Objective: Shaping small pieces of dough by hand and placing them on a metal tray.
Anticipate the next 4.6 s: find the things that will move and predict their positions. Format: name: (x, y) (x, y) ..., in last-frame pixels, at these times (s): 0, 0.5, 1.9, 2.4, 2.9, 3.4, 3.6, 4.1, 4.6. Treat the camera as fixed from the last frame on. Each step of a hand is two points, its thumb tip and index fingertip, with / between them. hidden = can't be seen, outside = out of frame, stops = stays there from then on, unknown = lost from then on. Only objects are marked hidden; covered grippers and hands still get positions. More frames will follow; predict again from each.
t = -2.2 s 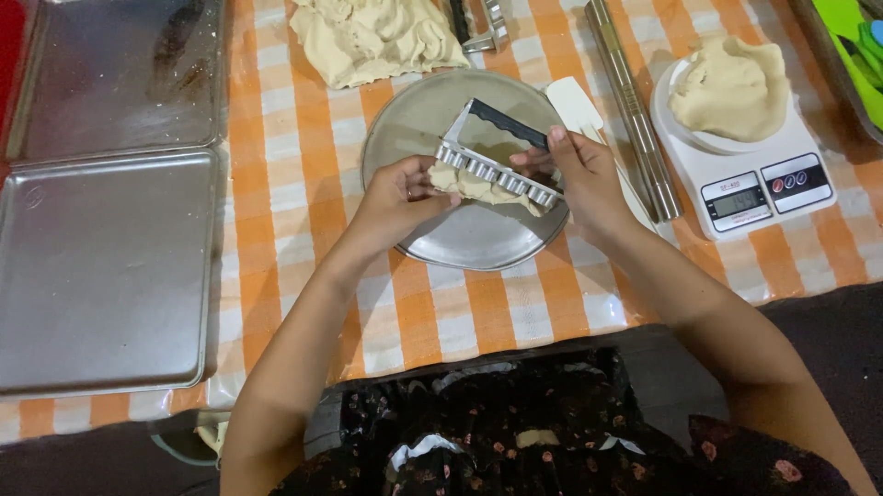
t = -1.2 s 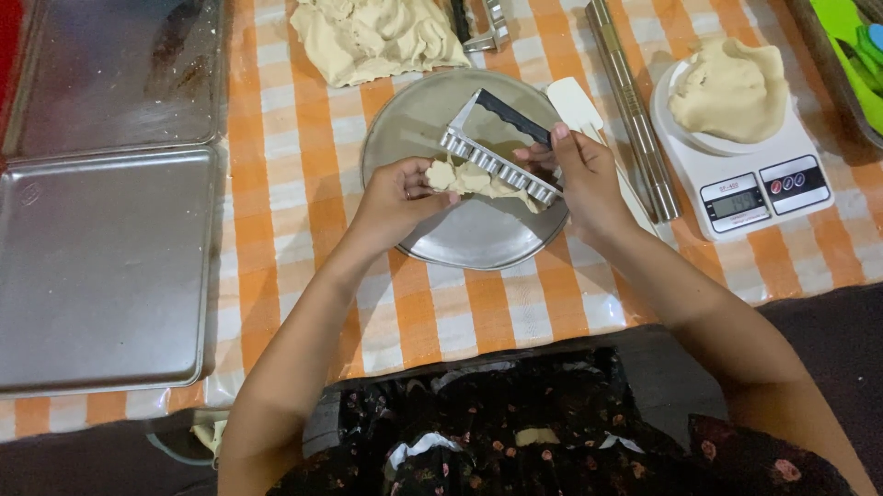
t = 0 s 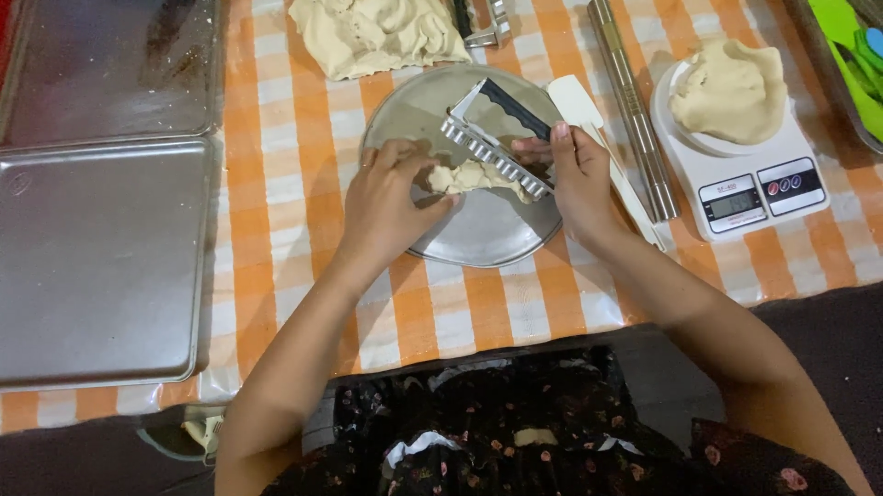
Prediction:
metal cookie cutter with black handle: (502, 139) (506, 138) (509, 130) (516, 125) (529, 114) (530, 114) (531, 114) (533, 111) (537, 107)
strip of stamped dough: (480, 178) (502, 179) (498, 172) (509, 169) (533, 175) (535, 174) (534, 175) (533, 175) (521, 170)
left hand: (453, 202)/(438, 164) (501, 196)/(476, 175) (503, 176)/(498, 194) (517, 172)/(513, 182) (515, 172)/(516, 183) (511, 172)/(508, 176) (514, 177)/(510, 176) (507, 171)/(504, 173) (506, 174)/(506, 174)
right hand: (560, 122)/(527, 138) (568, 123)/(532, 142) (570, 118)/(536, 131) (579, 113)/(546, 130) (587, 107)/(555, 125) (589, 103)/(556, 122) (591, 101)/(559, 118) stops

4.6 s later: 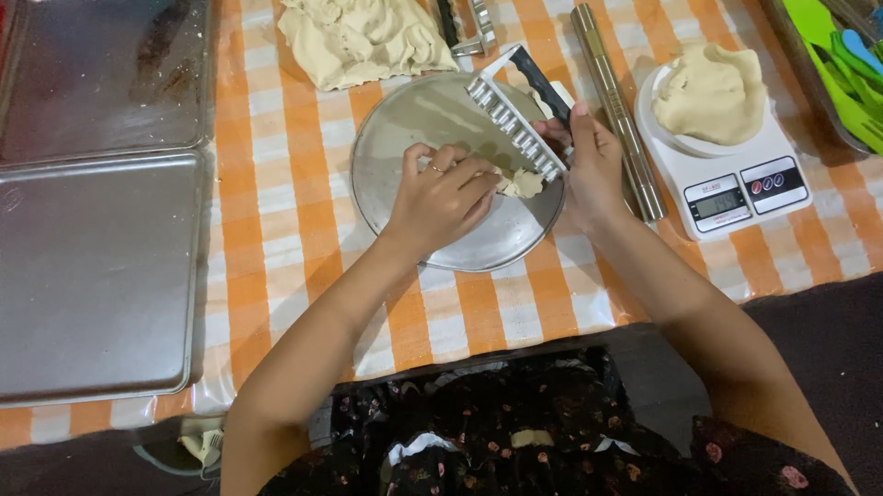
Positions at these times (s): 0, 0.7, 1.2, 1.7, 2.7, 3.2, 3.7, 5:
metal cookie cutter with black handle: (523, 116) (537, 104) (573, 74) (564, 55) (550, 38) stops
strip of stamped dough: (515, 183) (515, 183) (515, 183) (515, 183) (515, 183) (468, 178) (466, 182) (477, 184)
left hand: (495, 181)/(495, 181) (493, 180)/(493, 183) (485, 178)/(488, 173) (434, 156)/(450, 140) (433, 209)/(438, 169) (436, 215)/(438, 181) (431, 194)/(436, 167) (447, 195)/(449, 154)
right hand: (580, 104)/(546, 124) (595, 100)/(559, 120) (616, 79)/(599, 97) (591, 55)/(583, 65) (570, 139)/(570, 107) (472, 199)/(450, 158) (460, 199)/(442, 166) (464, 193)/(459, 183)

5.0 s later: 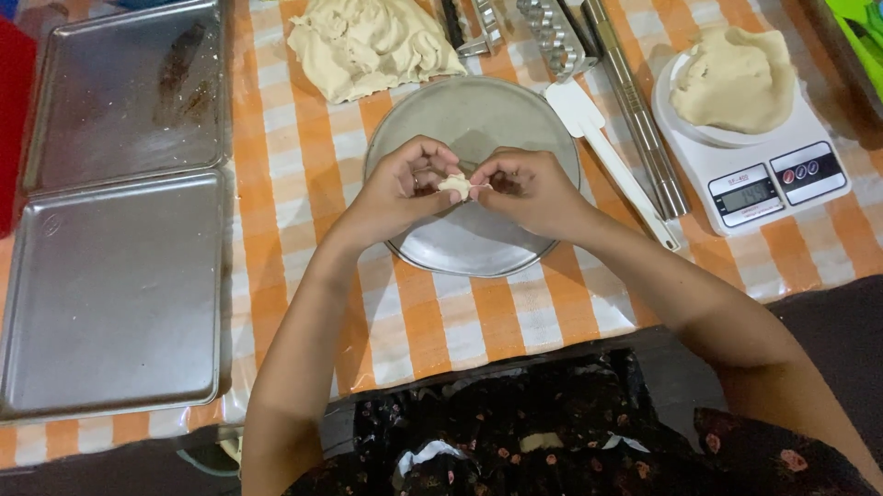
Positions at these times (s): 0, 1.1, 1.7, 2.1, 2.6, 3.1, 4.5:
small flower-shaped dough piece: (455, 186) (466, 166) (469, 173) (472, 179) (477, 186) (480, 178) (477, 164)
left hand: (458, 201)/(458, 159) (456, 185)/(460, 142) (455, 174)/(449, 145) (460, 178)/(456, 151) (461, 182)/(466, 163) (464, 188)/(472, 170) (464, 205)/(463, 181)
right hand: (475, 197)/(470, 188) (481, 179)/(475, 157) (489, 173)/(477, 158) (482, 174)/(473, 165) (471, 206)/(464, 181) (478, 192)/(471, 180) (481, 180)/(472, 163)

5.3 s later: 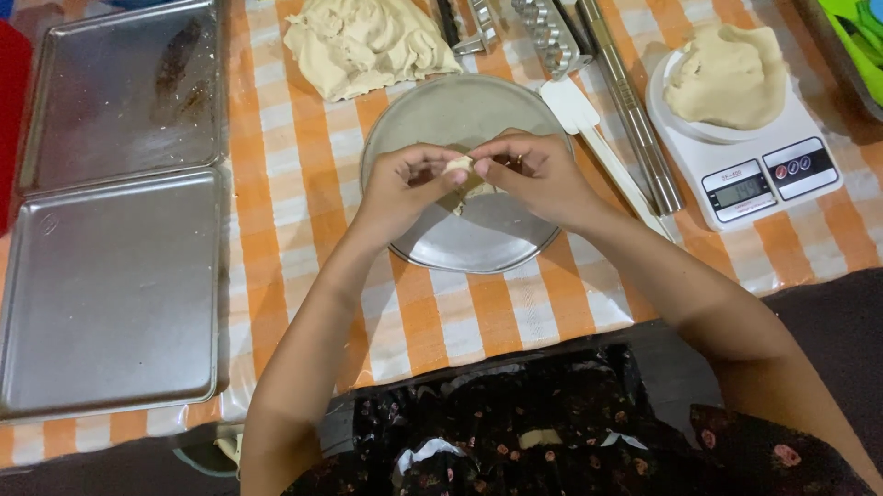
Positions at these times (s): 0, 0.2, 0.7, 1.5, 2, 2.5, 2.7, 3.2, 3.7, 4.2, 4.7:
small flower-shaped dough piece: (459, 167) (458, 169) (456, 168) (457, 165) (457, 164) (460, 165) (457, 164) (453, 157) (450, 149) stops
left hand: (474, 176)/(469, 154) (471, 182)/(469, 162) (469, 171)/(466, 153) (462, 166)/(462, 153) (464, 167)/(463, 153) (470, 169)/(466, 153) (464, 166)/(465, 154) (460, 159)/(458, 149) (449, 149)/(449, 140) (442, 154)/(439, 136) (451, 157)/(444, 137)
right hand: (478, 167)/(468, 153) (476, 174)/(467, 161) (479, 172)/(468, 153) (475, 171)/(471, 157) (474, 168)/(471, 156) (477, 165)/(473, 159) (475, 169)/(473, 165) (469, 174)/(469, 171) (456, 201)/(459, 200) (457, 230)/(452, 228) (469, 198)/(467, 183)

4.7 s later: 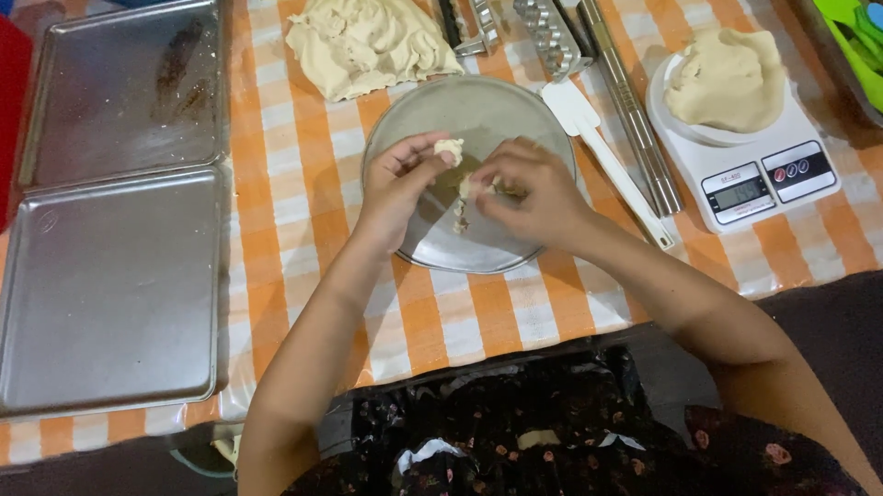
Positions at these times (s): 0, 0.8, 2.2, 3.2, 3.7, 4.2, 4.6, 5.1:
small flower-shaped dough piece: (448, 150) (471, 170) (454, 148) (474, 171) (472, 158) (478, 168) (475, 160) (436, 142)
left hand: (454, 157)/(447, 138) (469, 173)/(476, 157) (458, 172)/(446, 131) (469, 186)/(473, 151) (458, 174)/(458, 137) (471, 183)/(467, 149) (468, 180)/(459, 145) (426, 139)/(427, 126)
right hand: (472, 199)/(470, 183) (510, 137)/(498, 142) (479, 198)/(478, 188) (479, 182)/(476, 157) (481, 180)/(480, 128) (492, 154)/(486, 131) (478, 168)/(480, 168) (498, 158)/(495, 163)

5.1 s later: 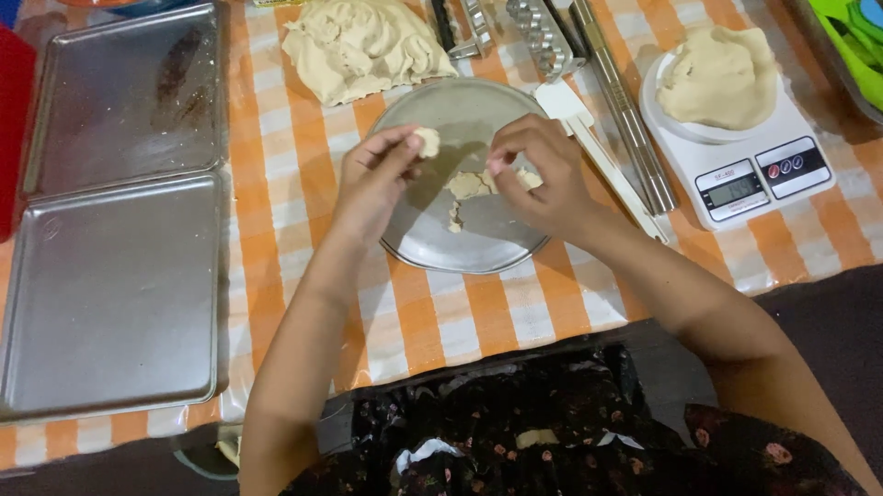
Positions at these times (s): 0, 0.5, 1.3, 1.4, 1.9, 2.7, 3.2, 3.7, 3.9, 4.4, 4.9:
small flower-shaped dough piece: (425, 142) (193, 96) (189, 190) (196, 191) stops
left hand: (417, 139)/(419, 126) (187, 95)/(181, 83) (184, 187)/(186, 181) (190, 187)/(189, 181) (186, 192)/(187, 190) (444, 224)/(448, 190) (483, 210)/(472, 167) (485, 204)/(483, 174) (477, 200)/(477, 173) (472, 195)/(479, 171) (464, 198)/(471, 175)
right hand: (489, 157)/(486, 162) (459, 197)/(461, 197) (460, 193)/(463, 196) (459, 193)/(462, 197) (460, 191)/(463, 195) (489, 165)/(485, 164) (503, 186)/(484, 152) (497, 201)/(496, 180) (499, 200)/(498, 187) stops

